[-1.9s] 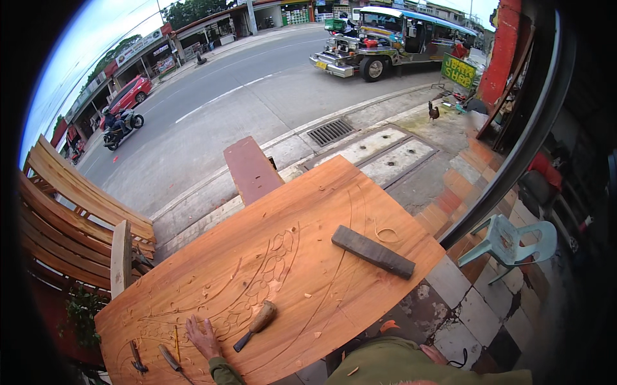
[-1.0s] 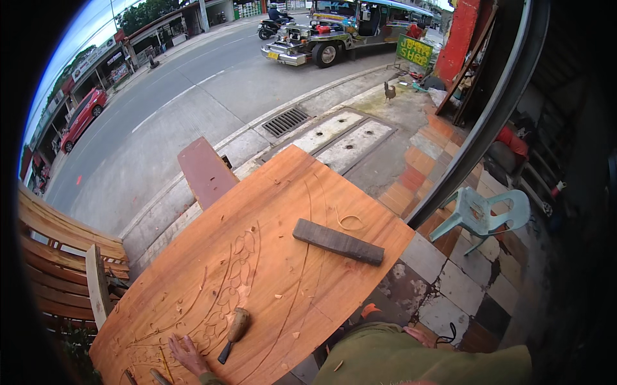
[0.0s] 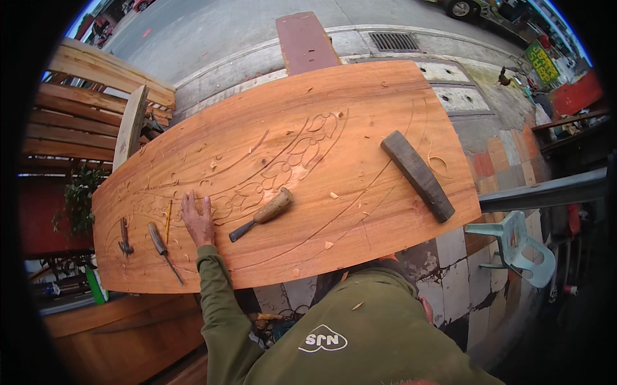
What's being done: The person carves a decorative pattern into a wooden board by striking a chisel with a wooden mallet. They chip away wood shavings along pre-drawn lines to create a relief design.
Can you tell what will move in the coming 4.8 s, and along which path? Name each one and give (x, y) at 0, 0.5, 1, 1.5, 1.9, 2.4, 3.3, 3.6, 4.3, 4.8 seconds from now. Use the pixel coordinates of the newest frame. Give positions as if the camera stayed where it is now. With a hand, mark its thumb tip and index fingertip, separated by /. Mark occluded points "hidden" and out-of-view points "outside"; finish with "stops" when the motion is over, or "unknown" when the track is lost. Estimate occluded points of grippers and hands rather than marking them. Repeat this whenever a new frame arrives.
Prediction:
dark wooden block mallet: (418, 177) (418, 177) (412, 166) (410, 165) (410, 163) (411, 163) (412, 164) stops
right hand: (425, 313)/(419, 295) (434, 304)/(432, 278) (415, 182)/(433, 153) (412, 184)/(430, 154) (412, 184)/(434, 157) (412, 184)/(432, 158) (414, 183)/(433, 158) stops

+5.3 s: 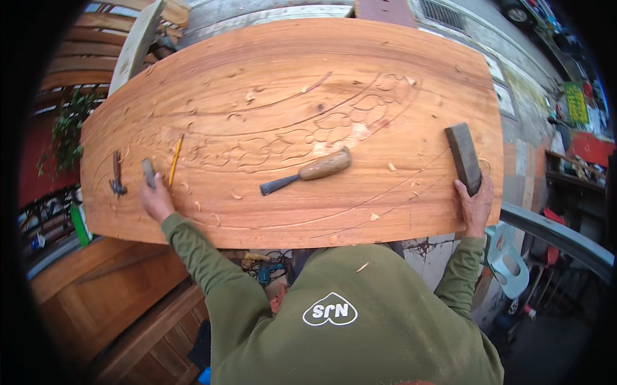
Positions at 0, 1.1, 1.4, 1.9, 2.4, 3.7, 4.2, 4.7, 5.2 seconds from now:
dark wooden block mallet: (465, 160) (510, 175) (515, 164) (504, 119) (494, 120) (492, 112) (485, 114) (481, 111) (495, 152)
narrow gouge with long thin blade: (151, 183) (451, 85) (451, 83) (452, 84) (445, 91) (439, 84) (439, 84) (438, 83) (463, 129)
left hand: (158, 174)/(148, 180) (483, 102)/(470, 85) (483, 98)/(469, 80) (481, 99)/(469, 78) (477, 107)/(466, 89) (473, 96)/(457, 82) (474, 99)/(459, 82) (468, 98)/(456, 79) (493, 147)/(486, 124)
right hand: (459, 183)/(482, 170) (484, 193)/(504, 178) (489, 183)/(508, 169) (485, 138)/(497, 126) (479, 139)/(491, 127) (477, 128)/(492, 116) (470, 130)/(486, 119) (466, 126)/(477, 118) (476, 167)/(487, 158)

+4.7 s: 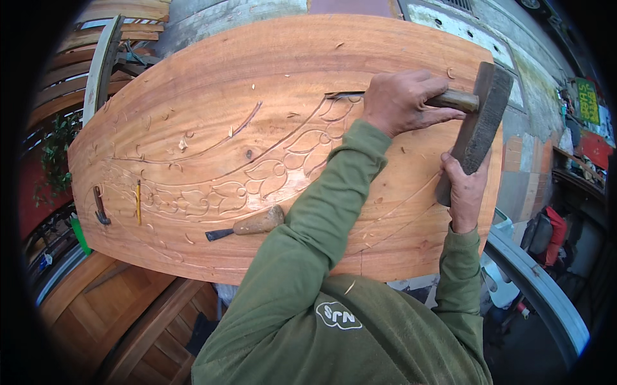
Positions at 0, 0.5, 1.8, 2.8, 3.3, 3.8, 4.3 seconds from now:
dark wooden block mallet: (476, 133) (490, 184) (530, 192) (530, 155) (519, 147) (505, 142) (534, 157)
narrow gouge with long thin blade: (412, 97) (444, 162) (466, 107) (457, 103) (452, 106) stops
left hand: (456, 119)/(441, 90) (482, 193)/(477, 161) (509, 136)/(503, 102) (500, 128)/(491, 101) (496, 129)/(485, 106) (496, 128)/(484, 101) (494, 128)/(481, 102)
right hand: (450, 154)/(470, 139) (459, 202)/(478, 187) (505, 202)/(518, 191) (499, 155)/(509, 147) (494, 160)/(509, 147) (494, 155)/(505, 148) (502, 155)/(513, 144)

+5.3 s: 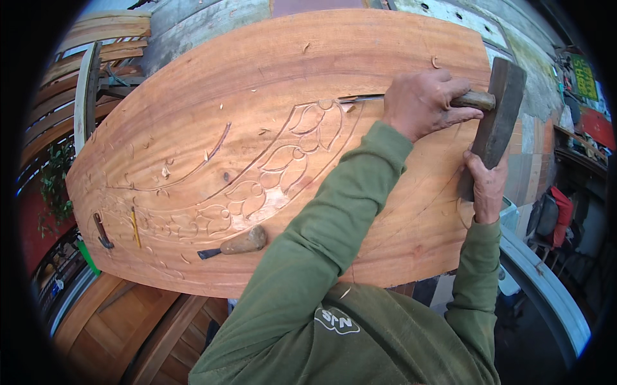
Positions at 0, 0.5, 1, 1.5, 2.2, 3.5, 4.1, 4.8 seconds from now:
dark wooden block mallet: (495, 128) (521, 144) (501, 137) (462, 180) (378, 244) (391, 252) stops
narrow gouge with long thin blade: (424, 98) (422, 97) (420, 99) (230, 25) (145, 195) (131, 211) stops
left hand: (478, 118)/(460, 92) (477, 120)/(459, 92) (468, 121)/(455, 89) (254, 26)/(245, 19) (150, 191)/(136, 185) (135, 210)/(122, 206) (134, 203)/(120, 200) (132, 202)/(118, 200)
right hand: (475, 153)/(492, 130) (481, 149)/(493, 137) (468, 153)/(487, 134) (432, 214)/(467, 177) (387, 268)/(417, 241) unknown

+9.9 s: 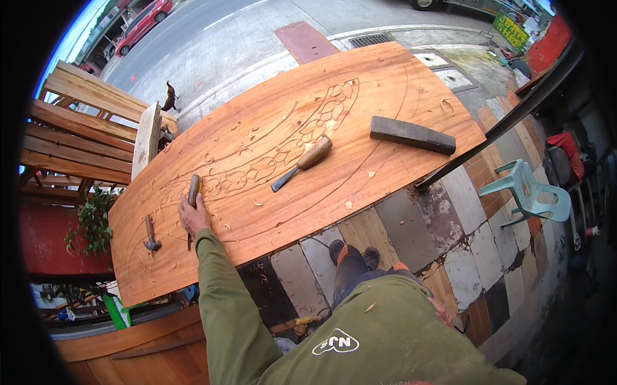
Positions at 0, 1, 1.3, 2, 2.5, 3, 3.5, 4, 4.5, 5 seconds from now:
dark wooden block mallet: (413, 135) (413, 135) (413, 135) (413, 135) (413, 135) (413, 135) (408, 148) (423, 146) (442, 148) (405, 86)
wide chisel with thick wooden handle: (304, 163) (304, 163) (304, 163) (304, 163) (304, 163) (304, 163) (309, 169) (381, 151) (364, 103) (305, 99)
left hand: (198, 194)/(182, 195) (198, 194)/(182, 196) (198, 194)/(183, 195) (199, 193)/(181, 194) (198, 192)/(180, 190) (202, 191)/(189, 185) (328, 169)/(316, 148) (398, 159)/(391, 136) (377, 105)/(362, 95) (281, 82)/(297, 85)

